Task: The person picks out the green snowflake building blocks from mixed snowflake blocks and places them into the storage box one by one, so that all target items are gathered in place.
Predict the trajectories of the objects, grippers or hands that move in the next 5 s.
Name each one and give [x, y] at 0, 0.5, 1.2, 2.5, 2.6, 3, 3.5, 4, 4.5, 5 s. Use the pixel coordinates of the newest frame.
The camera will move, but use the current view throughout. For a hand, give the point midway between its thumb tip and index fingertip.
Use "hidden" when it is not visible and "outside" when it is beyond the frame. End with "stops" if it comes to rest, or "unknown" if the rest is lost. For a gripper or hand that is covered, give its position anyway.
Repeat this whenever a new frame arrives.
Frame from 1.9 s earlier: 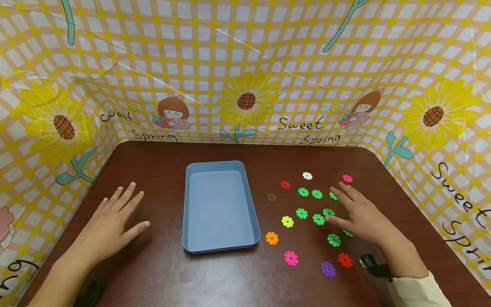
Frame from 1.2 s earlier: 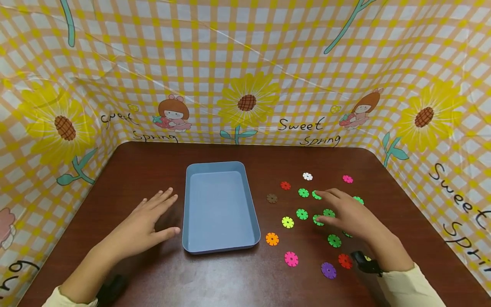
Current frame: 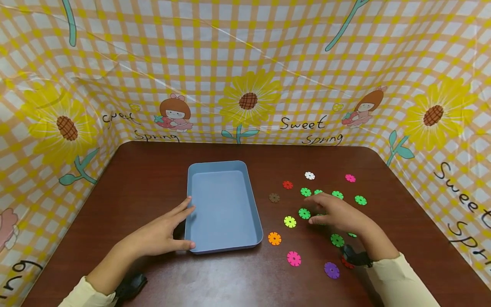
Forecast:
green snowflake block: [305, 213] [305, 213] [305, 214] [303, 214] [303, 214] [303, 214] [302, 213] [299, 207] [285, 196] [270, 188]
right hand: [318, 211] [314, 212] [314, 215] [313, 215] [315, 215] [314, 214] [313, 213] [310, 208] [296, 197] [281, 188]

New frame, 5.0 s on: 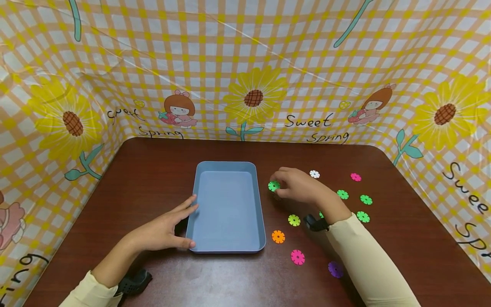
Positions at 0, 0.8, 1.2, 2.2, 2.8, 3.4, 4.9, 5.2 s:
green snowflake block: [274, 186] [248, 177] [238, 175] [219, 175] [210, 179] stops
right hand: [285, 187] [259, 179] [250, 177] [232, 175] [224, 179] [222, 179] [225, 174] [230, 170]

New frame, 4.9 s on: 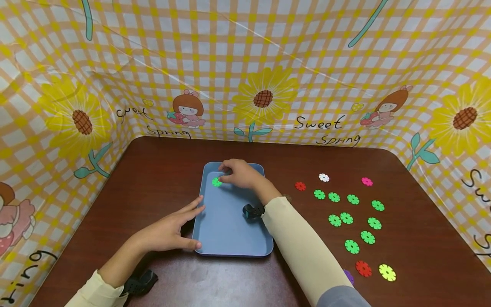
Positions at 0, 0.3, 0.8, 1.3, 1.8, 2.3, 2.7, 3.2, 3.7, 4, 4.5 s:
right hand: [232, 175] [237, 171] [258, 166] [290, 171] [313, 181] [327, 189] [329, 192] [330, 195] [329, 195] [328, 193] [324, 191]

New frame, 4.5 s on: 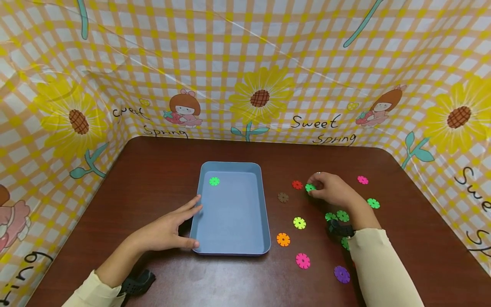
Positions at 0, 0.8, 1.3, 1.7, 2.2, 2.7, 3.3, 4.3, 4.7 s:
green snowflake block: [311, 188] [293, 180] [281, 177] [274, 176] [263, 175] [252, 177] [243, 177] [218, 183] [214, 191]
right hand: [320, 189] [304, 181] [293, 179] [285, 177] [274, 177] [263, 178] [253, 178] [230, 185] [226, 193]

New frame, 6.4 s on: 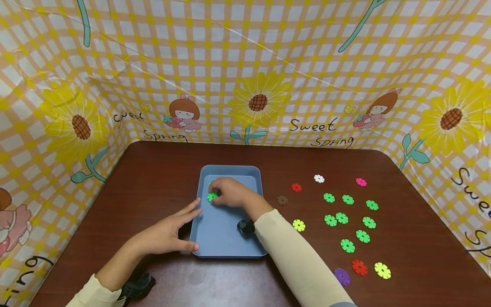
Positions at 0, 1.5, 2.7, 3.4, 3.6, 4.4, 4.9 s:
right hand: [224, 198] [225, 198] [231, 184] [264, 183] [276, 186] [326, 207] [339, 216]

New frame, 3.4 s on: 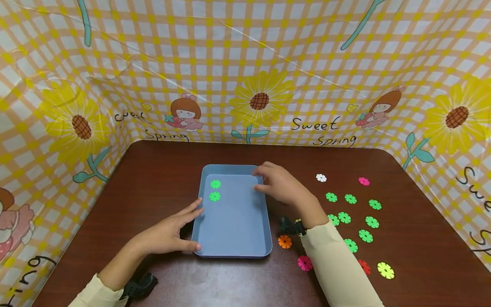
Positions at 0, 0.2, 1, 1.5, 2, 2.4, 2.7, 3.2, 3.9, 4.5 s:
green snowflake block: [333, 220] [333, 220] [333, 220] [333, 220] [333, 220] [332, 219] [333, 220] [332, 220] [332, 219] [325, 211]
right hand: [266, 183] [278, 186] [329, 207] [342, 216] [341, 219] [341, 221] [342, 222] [341, 221] [341, 219] [334, 213]

